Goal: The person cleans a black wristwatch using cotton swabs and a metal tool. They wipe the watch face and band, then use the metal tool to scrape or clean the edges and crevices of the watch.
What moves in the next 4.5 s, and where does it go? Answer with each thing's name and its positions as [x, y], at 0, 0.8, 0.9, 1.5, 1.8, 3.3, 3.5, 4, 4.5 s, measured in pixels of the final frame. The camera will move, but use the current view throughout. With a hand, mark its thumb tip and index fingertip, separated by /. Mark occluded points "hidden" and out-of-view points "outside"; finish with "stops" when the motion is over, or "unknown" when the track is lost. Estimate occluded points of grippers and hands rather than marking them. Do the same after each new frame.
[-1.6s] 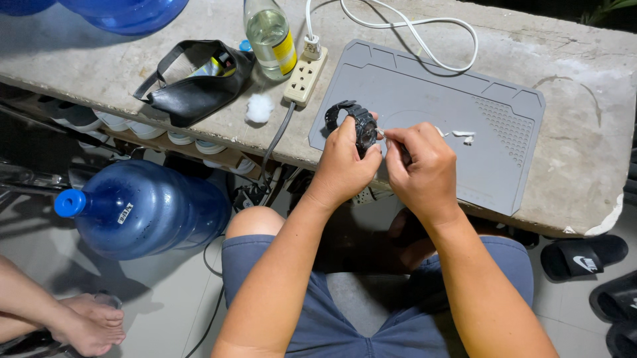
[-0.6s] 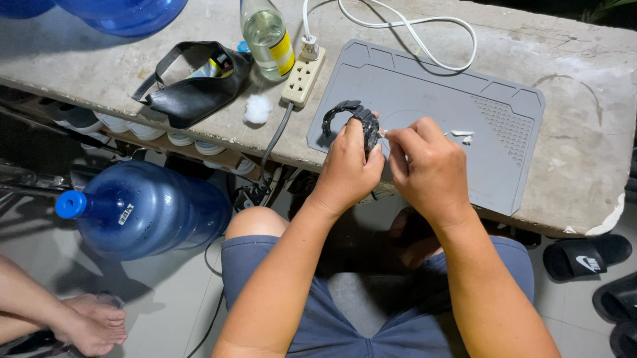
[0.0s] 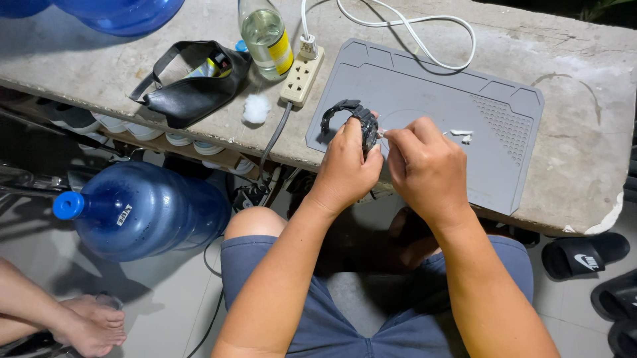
black wristwatch: [362, 122] [365, 123] [363, 122] [363, 122] [352, 122] [346, 124] [343, 122] [342, 122] [347, 123]
metal tweezers: hidden hidden hidden hidden [407, 135] [393, 147] [401, 147] [432, 139] [439, 143]
small twisted cotton swab: [380, 132] [382, 134] [382, 133] [381, 134] [392, 127] [381, 134] stops
left hand: [375, 146]/[375, 118] [375, 147]/[375, 118] [377, 146]/[375, 117] [374, 146]/[375, 120] [371, 144]/[371, 114] [376, 137]/[368, 115] [372, 134]/[365, 113] [370, 129]/[366, 114] [373, 127]/[372, 117]
right hand: [399, 139]/[391, 138] [403, 140]/[393, 143] [402, 141]/[393, 142] [400, 138]/[393, 140] [411, 134]/[401, 132] [392, 144]/[381, 139] [396, 143]/[387, 133] [426, 154]/[425, 105] [409, 144]/[414, 130]

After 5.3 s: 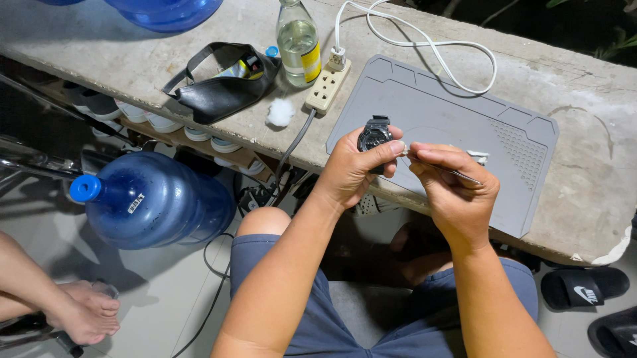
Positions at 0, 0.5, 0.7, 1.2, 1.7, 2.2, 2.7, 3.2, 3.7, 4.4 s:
black wristwatch: [374, 136] [379, 143] [381, 151] [388, 153] stops
metal tweezers: [450, 170] [455, 162] [453, 155] [448, 156] [447, 157] [446, 158] [448, 160] [447, 160] [446, 158] [451, 155]
left hand: [400, 143]/[398, 133] [390, 128]/[399, 133] [378, 121]/[403, 141] [389, 127]/[405, 145] stops
right hand: [406, 164]/[420, 157] [415, 159]/[426, 155] [423, 150]/[431, 147] [420, 151]/[425, 148] [416, 155]/[423, 154] [413, 157]/[421, 156] [413, 156]/[420, 156] [415, 160]/[421, 160] [414, 158]/[422, 158] [425, 150]/[429, 148]

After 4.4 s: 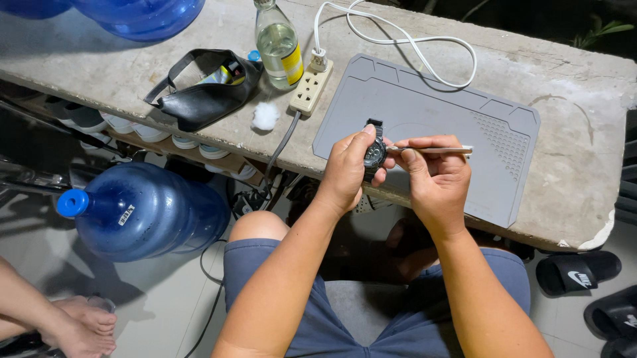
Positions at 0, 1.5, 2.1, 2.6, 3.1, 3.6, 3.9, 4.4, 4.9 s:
black wristwatch: [374, 151] [378, 143] [381, 142] [379, 138] [379, 137] [380, 135] [373, 134] stops
metal tweezers: [433, 150] [435, 155] [442, 149] [438, 150] [438, 149] [435, 151] [431, 151] [430, 152] [445, 145]
small twisted cotton swab: [389, 148] [399, 135] [401, 139] [400, 144] stops
left hand: [371, 126]/[389, 145] [362, 128]/[391, 126] [370, 133]/[394, 124] [377, 139]/[394, 126] [381, 139]/[396, 125] [384, 142]/[398, 129] [382, 143]/[391, 126] [379, 142]/[387, 127] [376, 141]/[387, 126]
right hand: [407, 146]/[412, 145] [409, 144]/[421, 145] [425, 142]/[429, 141] [415, 144]/[417, 144] [416, 143]/[418, 146] [410, 144]/[413, 147] [412, 144]/[410, 146] [406, 144]/[408, 146] [425, 139]/[426, 140]

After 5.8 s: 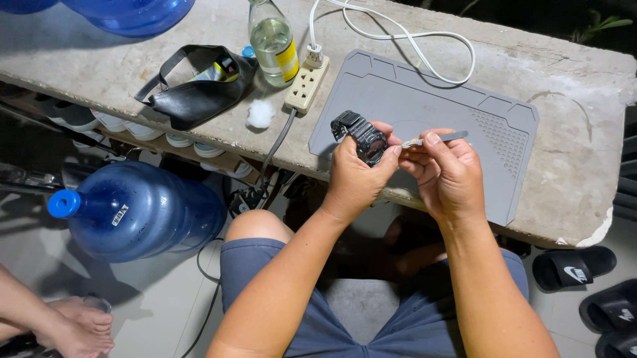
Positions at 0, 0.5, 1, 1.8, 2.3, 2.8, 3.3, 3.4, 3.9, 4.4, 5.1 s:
black wristwatch: [364, 137] [361, 138] [345, 127] [341, 125] [379, 134] [387, 138] [396, 141] [390, 140] [360, 137] stops
metal tweezers: [440, 137] [443, 137] [486, 128] [542, 124] [483, 141] [476, 132] [456, 143] [449, 146] [429, 151] stops
small twisted cotton swab: [408, 144] [404, 143] [435, 132] [419, 148] [419, 148] [419, 148] hidden hidden hidden hidden hidden
small twisted cotton swab: [468, 144] [468, 144] [468, 144] [468, 144] [468, 144] [468, 138] [440, 147] [432, 148] [395, 144] [392, 145] [397, 153]
left hand: [394, 149]/[387, 131] [390, 148]/[384, 130] [380, 134]/[376, 124] [375, 132]/[365, 119] [411, 149]/[404, 131] [417, 152]/[413, 138] [426, 152]/[425, 146] [419, 151]/[417, 147] [390, 143]/[388, 141] [388, 152]/[388, 137] [391, 155]/[392, 146]
right hand: [428, 134]/[422, 136] [434, 133]/[430, 132] [468, 124]/[474, 123] [530, 118]/[516, 119] [473, 144]/[469, 138] [469, 138]/[471, 142] [432, 145]/[428, 153] [428, 149]/[424, 156] [397, 155]/[397, 152] [399, 151]/[399, 150] [393, 153]/[394, 152]

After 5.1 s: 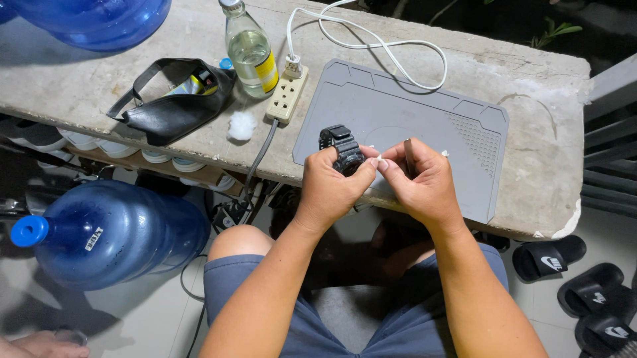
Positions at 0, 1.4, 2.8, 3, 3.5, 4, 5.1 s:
metal tweezers: [409, 156] [438, 140] [426, 144] [427, 145] [411, 159] [396, 168] [402, 163]
small twisted cotton swab: [379, 159] [383, 153] [382, 150] [383, 150] [372, 151] stops
left hand: [373, 161]/[374, 152] [373, 157]/[373, 148] [375, 151]/[373, 144] [335, 135]/[366, 135] [337, 145]/[359, 132] [338, 147]/[357, 132] [343, 146]/[363, 132]
right hand: [375, 159]/[375, 158] [436, 137]/[413, 135] [405, 145]/[407, 138] [408, 144]/[410, 139] [389, 153]/[396, 152] [374, 152]/[382, 157] [380, 150]/[385, 151]

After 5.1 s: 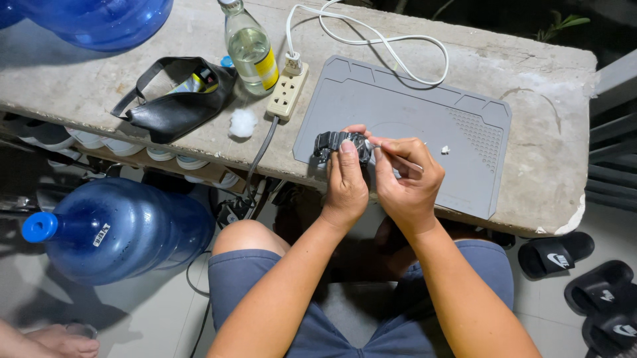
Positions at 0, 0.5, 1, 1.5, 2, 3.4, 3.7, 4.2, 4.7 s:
metal tweezers: [401, 160] [416, 151] [419, 156] [417, 156] [411, 158] [417, 159] [417, 159] [418, 162] [414, 173]
small twisted cotton swab: [369, 144] [376, 143] [376, 153] [374, 158] [369, 157] [374, 163] [375, 165] [374, 177] [371, 174]
left hand: [342, 144]/[362, 129] [332, 141]/[359, 129] [329, 139]/[360, 133] [333, 140]/[362, 134] [332, 140]/[361, 135] [342, 139]/[373, 142] [342, 136]/[372, 141] [351, 132]/[375, 147] [359, 133]/[370, 155]
right hand: [379, 147]/[384, 148] [390, 141]/[397, 143] [391, 148]/[400, 150] [391, 152]/[398, 151] [384, 154]/[391, 151] [391, 156]/[397, 155] [392, 156]/[398, 156] [388, 163]/[397, 162] [379, 169]/[387, 168]

